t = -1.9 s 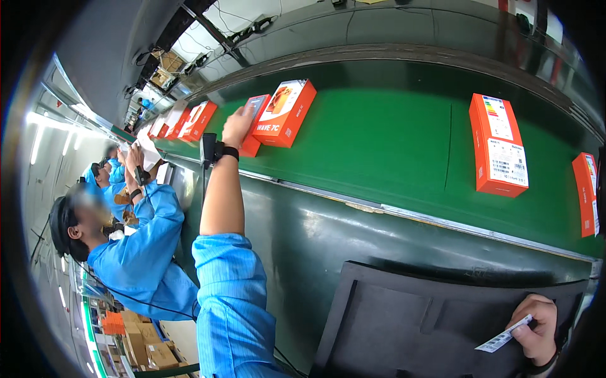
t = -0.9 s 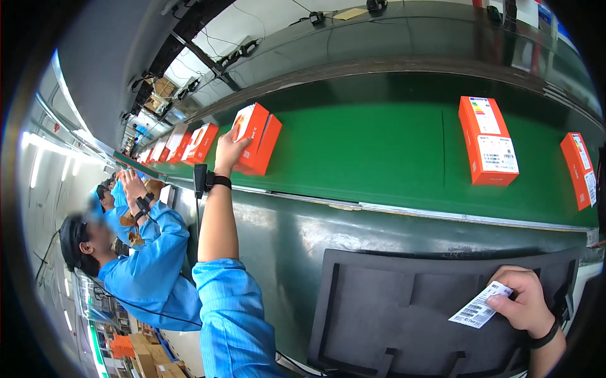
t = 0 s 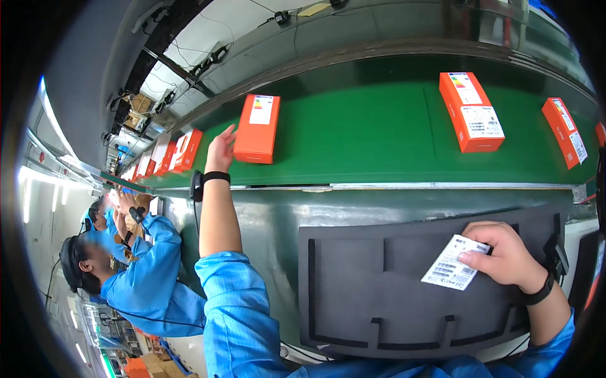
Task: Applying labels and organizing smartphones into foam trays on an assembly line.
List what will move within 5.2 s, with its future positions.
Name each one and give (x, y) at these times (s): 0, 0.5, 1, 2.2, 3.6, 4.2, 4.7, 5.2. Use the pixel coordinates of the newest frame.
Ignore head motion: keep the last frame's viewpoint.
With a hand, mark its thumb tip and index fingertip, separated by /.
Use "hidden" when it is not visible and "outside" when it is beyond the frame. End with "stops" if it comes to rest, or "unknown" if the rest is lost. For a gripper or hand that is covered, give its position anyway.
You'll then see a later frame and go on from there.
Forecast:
smartphone in printed film: hidden hidden hidden (302, 230) (337, 253) (347, 249) (319, 263) (310, 263)
white barcode label: (454, 263) (439, 245) (265, 145) (340, 125) stops
left hand: (228, 130)/(235, 126) (422, 223)/(420, 223) (241, 134)/(244, 135) (269, 170)/(271, 163) (328, 300)/(303, 273) (308, 301)/(321, 280) (286, 314)/(291, 295) (294, 305)/(277, 280)
right hand: (460, 258)/(462, 255) (438, 236)/(436, 231) (452, 352)/(453, 329) unknown

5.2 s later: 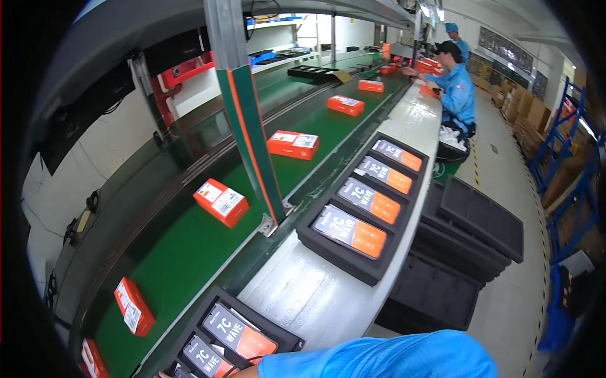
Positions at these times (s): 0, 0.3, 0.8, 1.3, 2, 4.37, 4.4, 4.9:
smartphone in printed film: outside outside outside outside (158, 347) hidden hidden (72, 306)
white barcode label: hidden hidden hidden hidden hidden outside outside (103, 341)
right hand: (164, 367)/(161, 362) outside (156, 362)/(145, 355) (157, 357)/(147, 351) (149, 336)/(139, 330) outside outside/(144, 377) (139, 351)/(133, 333)

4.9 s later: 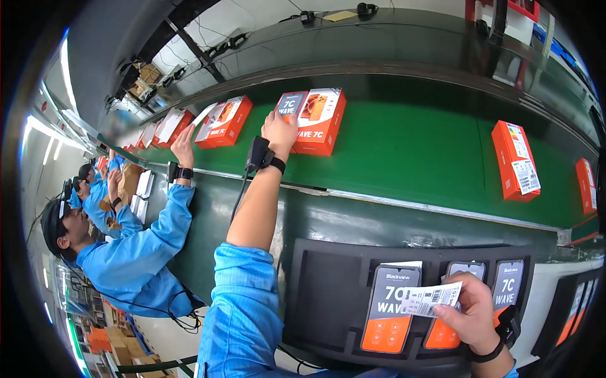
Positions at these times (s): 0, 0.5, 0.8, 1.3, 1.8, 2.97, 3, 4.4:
orange phone box lid: (320, 121) (350, 119) (301, 104) (315, 116) (402, 141) stops
smartphone in printed film: (391, 308) (391, 308) (391, 308) (391, 308) (391, 308) (360, 297) (361, 298) (238, 117)
white barcode label: (431, 300) (419, 305) (421, 309) (422, 325) (445, 257) (394, 157) stops
white barcode label: hidden hidden hidden hidden hidden (393, 286) (393, 286) (351, 296)
left hand: (294, 117)/(276, 111) (351, 144)/(341, 114) (301, 123)/(289, 99) (320, 131)/(305, 110) (403, 216)/(403, 215) (351, 314)/(334, 286) (353, 316)/(337, 288) (224, 112)/(228, 108)
right hand: (434, 309)/(443, 288) (417, 300)/(421, 292) (410, 303)/(411, 292) (416, 303)/(414, 299) (440, 243)/(436, 236) (408, 259)/(402, 253) (405, 261)/(400, 255) (359, 312)/(360, 281)

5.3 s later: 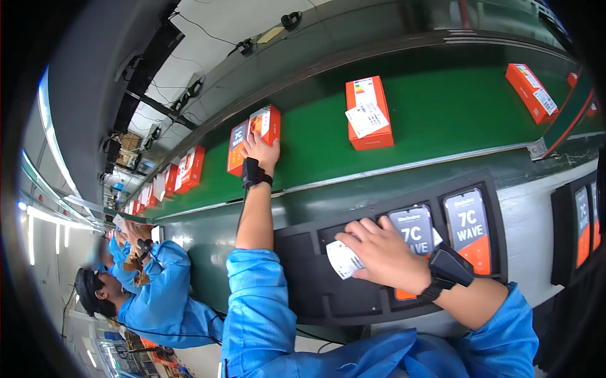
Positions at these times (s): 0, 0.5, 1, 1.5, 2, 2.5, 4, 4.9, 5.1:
orange phone box lid: (265, 128) (245, 131) (229, 142) (255, 140) (308, 119) stops
smartphone in printed film: (413, 246) (413, 246) (413, 246) (413, 246) (413, 246) (413, 246) (367, 257) (291, 226) (291, 235)
white barcode label: (344, 258) (333, 260) (329, 259) (328, 259) (330, 263) (336, 186) (298, 123) stops
white barcode label: (437, 236) (437, 236) (437, 236) (437, 236) (437, 236) (437, 236) (437, 236) (372, 269) (361, 274)
left hand: (276, 142)/(254, 131) (264, 136)/(249, 122) (240, 149)/(229, 141) (267, 152)/(253, 135) (231, 153)/(231, 156) (333, 197)/(339, 189) (340, 260)/(350, 252) (270, 231)/(295, 223) (270, 244)/(292, 235)
right hand: (360, 271)/(346, 238) (346, 267)/(335, 239) (341, 266)/(330, 237) (339, 265)/(332, 240) (339, 260)/(330, 244) (354, 189)/(359, 182) (380, 183)/(380, 180) (371, 255)/(372, 243) (371, 265)/(363, 258)

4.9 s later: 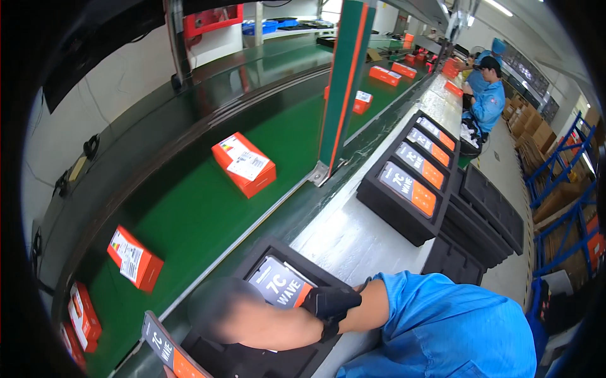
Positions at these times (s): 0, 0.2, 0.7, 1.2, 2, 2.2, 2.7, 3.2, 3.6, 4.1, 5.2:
orange phone box lid: (85, 314) (85, 314) (85, 314) (85, 314) (67, 307) (71, 308) (80, 311) (86, 319) stops
smartphone in printed film: (172, 350) (170, 359) (83, 349) (77, 318) hidden hidden hidden hidden hidden hidden hidden
white barcode label: (248, 347) (245, 355) (243, 363) (211, 374) outside outside outside outside (123, 330) (88, 323) (88, 323)
left hand: (164, 363)/(175, 347) (171, 373)/(180, 357) unknown
right hand: (246, 336)/(238, 327) (249, 343)/(239, 342) (245, 350)/(240, 348) (219, 361)/(214, 358) outside outside outside (178, 369)/(174, 366) (154, 337)/(151, 328) (137, 308)/(133, 298) (242, 375)/(211, 358)

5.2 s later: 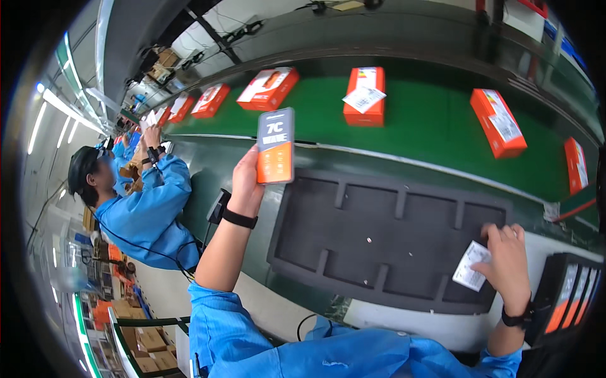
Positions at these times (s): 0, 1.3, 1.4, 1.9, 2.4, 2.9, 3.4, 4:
orange phone box lid: (275, 88) (296, 91) (304, 92) (262, 81) (265, 89) (266, 92) (253, 98) (253, 98)
smartphone in printed film: (276, 146) (257, 85) (257, 85) hidden hidden hidden hidden hidden
white barcode label: (472, 266) (394, 190) (389, 190) (373, 186) (354, 178) (355, 187) (350, 185) (274, 93)
left hand: (254, 147)/(265, 141) (298, 90)/(286, 77) (308, 102)/(294, 83) (257, 88)/(252, 76) (267, 96)/(259, 82) (270, 112)/(261, 91) (280, 92)/(290, 89) (270, 86)/(270, 82)
right hand: (479, 266)/(486, 236) (434, 230)/(445, 230) (430, 228)/(440, 231) (412, 229)/(418, 229) (392, 222)/(397, 220) (392, 191)/(389, 184) (381, 184)/(379, 176) (358, 181)/(356, 177)

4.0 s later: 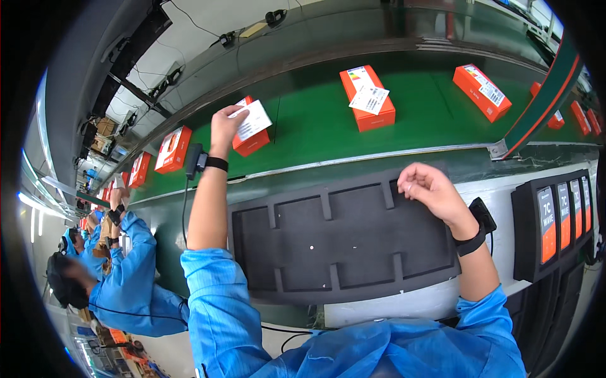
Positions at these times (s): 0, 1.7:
black foam tray: (343, 241) (494, 331)
white barcode label: (251, 120) (177, 151)
left hand: (246, 113)/(243, 109) (207, 199)/(217, 189)
right hand: (406, 185)/(402, 182) outside

